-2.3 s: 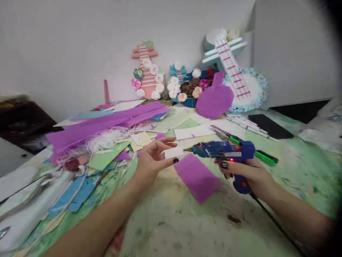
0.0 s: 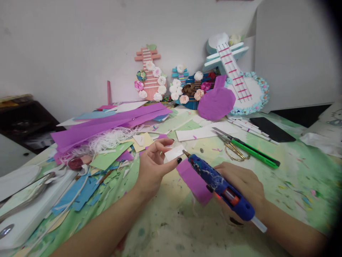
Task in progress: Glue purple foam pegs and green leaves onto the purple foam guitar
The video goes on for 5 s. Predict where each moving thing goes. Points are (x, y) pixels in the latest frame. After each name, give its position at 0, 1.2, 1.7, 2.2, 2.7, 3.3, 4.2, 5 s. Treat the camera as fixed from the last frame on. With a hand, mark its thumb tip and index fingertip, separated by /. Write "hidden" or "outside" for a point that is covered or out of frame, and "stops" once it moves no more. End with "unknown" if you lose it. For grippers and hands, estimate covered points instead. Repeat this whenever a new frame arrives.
blue hot glue gun: (219, 185) (214, 196) (212, 200) (220, 191) (225, 161) (223, 160) (233, 155) (226, 163)
small white foam rectangle: (175, 153) (182, 158) (183, 159) (181, 158) (181, 159) (182, 160) (179, 156) (179, 155)
left hand: (180, 159)/(168, 155) (186, 164)/(175, 160) (187, 166)/(176, 160) (182, 163)/(174, 158) (182, 163)/(176, 158) (185, 164)/(177, 160) (182, 161)/(173, 158) (180, 160)/(172, 157)
right hand: (215, 192)/(212, 180) (212, 200)/(208, 185) (212, 203)/(208, 195) (212, 201)/(212, 196) (218, 173)/(219, 180) (217, 174)/(220, 178) (223, 169)/(225, 174) (216, 177)/(215, 178)

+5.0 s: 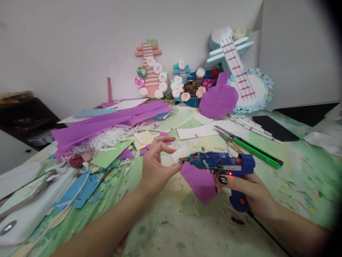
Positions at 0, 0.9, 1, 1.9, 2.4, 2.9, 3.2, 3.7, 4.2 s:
blue hot glue gun: (229, 163) (225, 165) (226, 163) (267, 156) (296, 185) (286, 176) stops
small white foam rectangle: (180, 154) (181, 159) (181, 159) (179, 153) (183, 154) (189, 161) (194, 162) (192, 145) (184, 163)
left hand: (182, 159)/(173, 156) (184, 163)/(176, 159) (183, 162)/(175, 159) (184, 159)/(175, 152) (185, 162)/(178, 151) (192, 171)/(184, 159) (197, 175)/(188, 158) (230, 232)/(202, 180) (228, 236)/(205, 185)
right hand: (218, 177)/(217, 178) (215, 179)/(215, 189) (215, 176)/(216, 187) (260, 168)/(271, 166) (280, 186)/(278, 177) (194, 171)/(196, 158) (199, 169)/(200, 158) (197, 152)/(189, 148) (187, 165)/(183, 162)

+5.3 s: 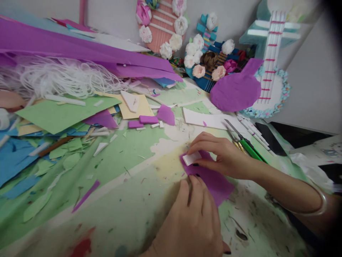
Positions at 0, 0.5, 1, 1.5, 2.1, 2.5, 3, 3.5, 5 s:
left hand: (229, 239)/(209, 193) (232, 237)/(209, 192) (235, 237)/(209, 191) (234, 239)/(210, 190) (232, 241)/(209, 188) (203, 194)/(207, 189) (200, 194)/(201, 184) (204, 192)/(207, 187) (233, 235)/(203, 176)
right hand: (196, 162)/(188, 157) (194, 160)/(186, 157) (193, 159)/(186, 156) (192, 159)/(187, 158) (193, 159)/(186, 148) (202, 156)/(192, 155) (200, 156)/(191, 155) (201, 155)/(192, 155) (204, 159)/(193, 159)

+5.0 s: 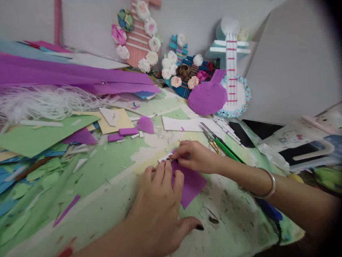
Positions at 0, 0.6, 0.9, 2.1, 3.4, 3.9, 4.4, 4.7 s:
small white foam rectangle: (166, 158) (179, 164) hidden hidden (166, 158) (171, 159) (181, 158) (182, 160)
left hand: (202, 220)/(179, 176) (183, 173)/(187, 171) (177, 162)/(175, 171) (181, 164)/(177, 174) (169, 163)/(166, 156) (170, 162)/(171, 160) (177, 162)/(176, 157) (177, 162)/(177, 160)
right hand: (180, 160)/(171, 161) (191, 186)/(184, 180) (192, 173)/(185, 170) (189, 174)/(186, 172) (175, 158)/(168, 151) (179, 160)/(176, 154) (189, 162)/(188, 157) (189, 166)/(191, 161)

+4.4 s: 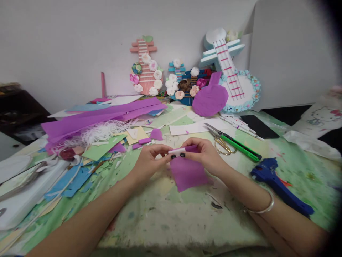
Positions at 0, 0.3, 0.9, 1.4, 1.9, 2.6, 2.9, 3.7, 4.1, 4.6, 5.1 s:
small purple sheet: (188, 170) (184, 169) (182, 165) (181, 169) (185, 165) (180, 163) (180, 164) (184, 166) (183, 164) (183, 165) (186, 169)
left hand: (174, 155)/(174, 153) (172, 155)/(173, 154) (171, 152)/(172, 144) (172, 156)/(175, 147) (172, 158)/(174, 149) (173, 158)/(174, 150) (171, 157)/(173, 147) (176, 160)/(176, 151) (176, 159)/(175, 151) (176, 161)/(176, 155) (176, 161)/(176, 154)

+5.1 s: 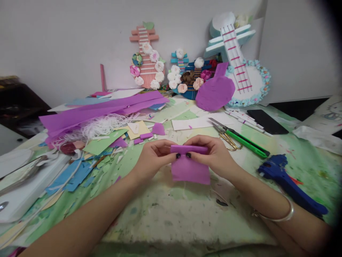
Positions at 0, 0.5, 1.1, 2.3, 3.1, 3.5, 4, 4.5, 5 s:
small purple sheet: (190, 165) (188, 163) (191, 164) (186, 159) (186, 158) (185, 156) (186, 157) (185, 160) (185, 160)
left hand: (180, 156)/(179, 149) (178, 158)/(179, 151) (177, 158)/(179, 150) (180, 152)/(177, 148) (182, 158)/(183, 146) (182, 158)/(184, 145) (180, 157)/(179, 154) (179, 160)/(176, 156) (175, 159)/(178, 158)
right hand: (191, 155)/(185, 149) (191, 155)/(185, 150) (188, 148)/(183, 148) (184, 158)/(184, 148) (185, 156)/(183, 146) (183, 155)/(182, 146) (184, 155)/(186, 143) (189, 160)/(189, 144) (191, 161)/(189, 145)

